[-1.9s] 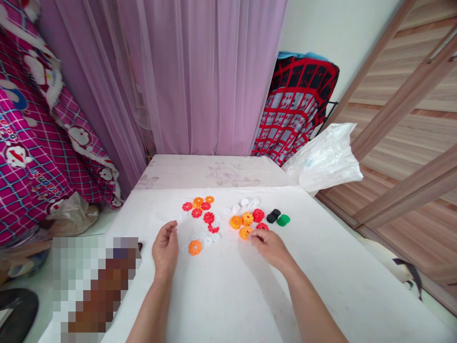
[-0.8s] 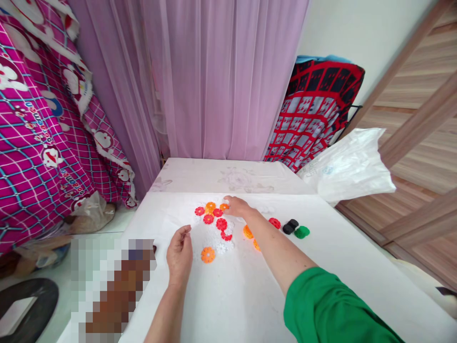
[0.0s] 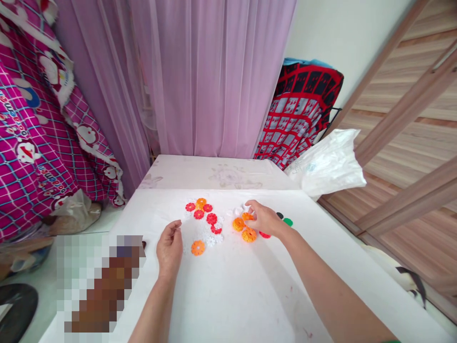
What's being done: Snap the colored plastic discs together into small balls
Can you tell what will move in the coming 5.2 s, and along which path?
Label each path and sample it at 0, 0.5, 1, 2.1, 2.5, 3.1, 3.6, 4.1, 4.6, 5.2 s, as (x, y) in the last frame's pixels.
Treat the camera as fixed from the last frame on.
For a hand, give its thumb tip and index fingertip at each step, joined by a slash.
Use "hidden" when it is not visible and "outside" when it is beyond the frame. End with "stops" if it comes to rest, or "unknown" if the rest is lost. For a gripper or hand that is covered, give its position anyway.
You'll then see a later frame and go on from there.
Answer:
orange plastic disc: (251, 216) (253, 231) hidden hidden hidden hidden hidden hidden hidden hidden
orange plastic disc: (201, 202) (201, 202) (201, 202) (253, 226) (253, 230) hidden hidden hidden hidden hidden
orange plastic disc: (199, 207) (199, 207) (199, 207) (199, 207) (199, 207) (199, 207) (199, 207) (199, 213) (199, 210) (254, 230)
red plastic disc: (208, 208) (208, 208) (208, 208) (208, 208) (208, 208) (208, 211) (208, 213) hidden hidden (223, 219)
red plastic disc: (199, 214) (199, 214) (199, 214) (199, 214) (199, 214) (199, 214) (199, 219) (194, 227) stops
right hand: (246, 222)/(244, 206) (252, 239)/(247, 220) (219, 206)/(215, 203) (255, 233)/(254, 221) (253, 238)/(251, 225) (206, 207)/(203, 205) (207, 220)/(206, 222) (199, 220)/(200, 213) (200, 216)/(201, 206) (256, 236)/(255, 229)

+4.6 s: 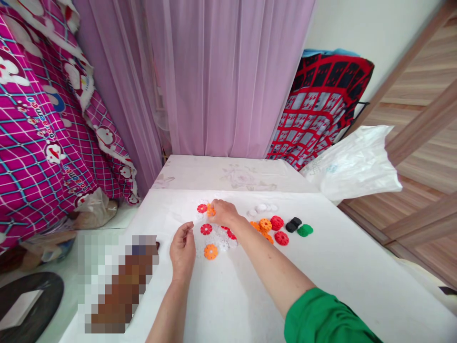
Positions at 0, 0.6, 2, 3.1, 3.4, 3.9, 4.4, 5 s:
orange plastic disc: (211, 212) (270, 236) hidden hidden hidden hidden hidden hidden
orange plastic disc: (216, 208) (216, 208) (214, 205) (257, 227) hidden hidden hidden hidden
orange plastic disc: (209, 206) (209, 206) (209, 206) (209, 206) (209, 206) (209, 206) (209, 207) (259, 214)
right hand: (211, 218)/(213, 208) (272, 242)/(270, 234) (214, 209)/(215, 198) (255, 227)/(246, 214) (240, 219)/(235, 217) (210, 209)/(207, 203) (210, 211)/(210, 197) (259, 222)/(256, 203)

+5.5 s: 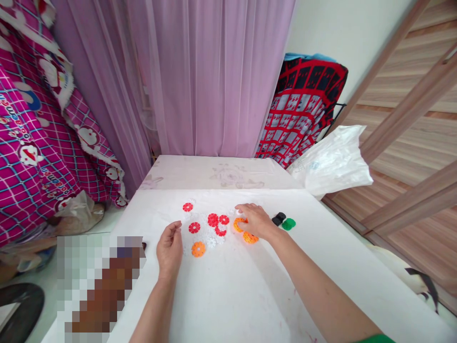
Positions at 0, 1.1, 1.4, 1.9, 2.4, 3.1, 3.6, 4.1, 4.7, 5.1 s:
orange plastic disc: (198, 249) (198, 249) (198, 249) (198, 249) (198, 249) (198, 249) (198, 249) (199, 249) (236, 221) (240, 224)
red plastic disc: (224, 219) (248, 212) (270, 227) (268, 230) stops
left hand: (178, 229)/(179, 224) (178, 229)/(179, 224) (179, 229)/(179, 223) (179, 229)/(178, 223) (179, 229)/(178, 223) (188, 239)/(190, 230) (196, 255)/(193, 243) (197, 254)/(194, 246) (233, 227)/(232, 217) (235, 227)/(231, 216)
right hand: (241, 223)/(235, 211) (251, 220)/(245, 202) (271, 232)/(266, 215) (269, 233)/(264, 216) (273, 233)/(268, 234) (230, 256)/(222, 244) (225, 250)/(220, 246) (247, 251)/(241, 249) (267, 242)/(260, 241) (265, 241)/(258, 241)

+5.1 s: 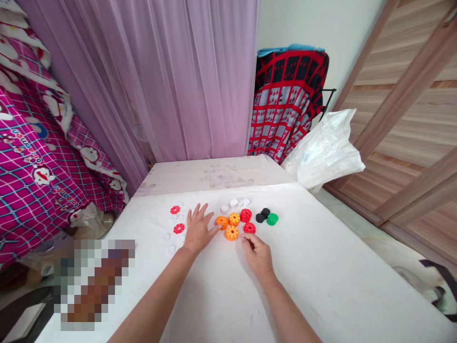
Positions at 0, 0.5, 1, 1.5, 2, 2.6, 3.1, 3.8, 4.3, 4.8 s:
white plastic disc: hidden hidden (204, 242) (204, 241) (220, 211) (219, 206) hidden hidden hidden hidden
white plastic disc: hidden hidden hidden hidden (207, 220) (207, 220) (207, 220) (220, 205) (217, 210) (216, 210)
left hand: (217, 226)/(215, 216) (211, 228)/(213, 221) (157, 244)/(161, 236) (158, 243)/(164, 235) (159, 242)/(164, 234) (158, 241)/(163, 234) (161, 232)/(166, 225) stops
right hand: (243, 238)/(238, 239) (242, 238)/(239, 239) (226, 252)/(222, 250) (205, 244)/(208, 240) (215, 215)/(215, 210) (218, 210)/(216, 207) (210, 224)/(207, 220) (218, 210)/(218, 205) (219, 214)/(218, 211) (218, 214)/(214, 210)

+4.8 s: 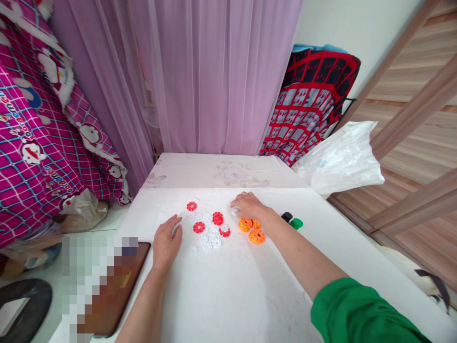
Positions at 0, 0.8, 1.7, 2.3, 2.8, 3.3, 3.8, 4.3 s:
red plastic disc: (224, 232) (224, 232) (223, 230) (234, 219) (277, 229) (273, 229) stops
right hand: (239, 213)/(232, 210) (225, 236)/(224, 226) (223, 237)/(221, 223) (239, 224)/(228, 206) (278, 234)/(277, 213) (275, 234)/(274, 217) (272, 231)/(274, 213) (274, 238)/(275, 216)

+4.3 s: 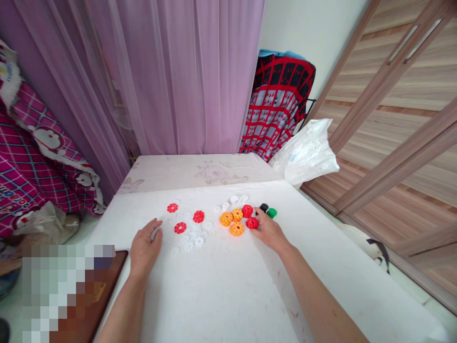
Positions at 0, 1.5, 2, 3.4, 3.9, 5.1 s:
red plastic disc: (199, 216) (200, 217) (259, 219) (249, 224) (249, 224) hidden
red plastic disc: hidden hidden (199, 215) (199, 216) (236, 205) (247, 210)
right hand: (253, 229)/(253, 209) (204, 223)/(196, 204) (259, 223)/(255, 203) (203, 220)/(195, 210) (238, 212)/(235, 192) (194, 224)/(190, 222)

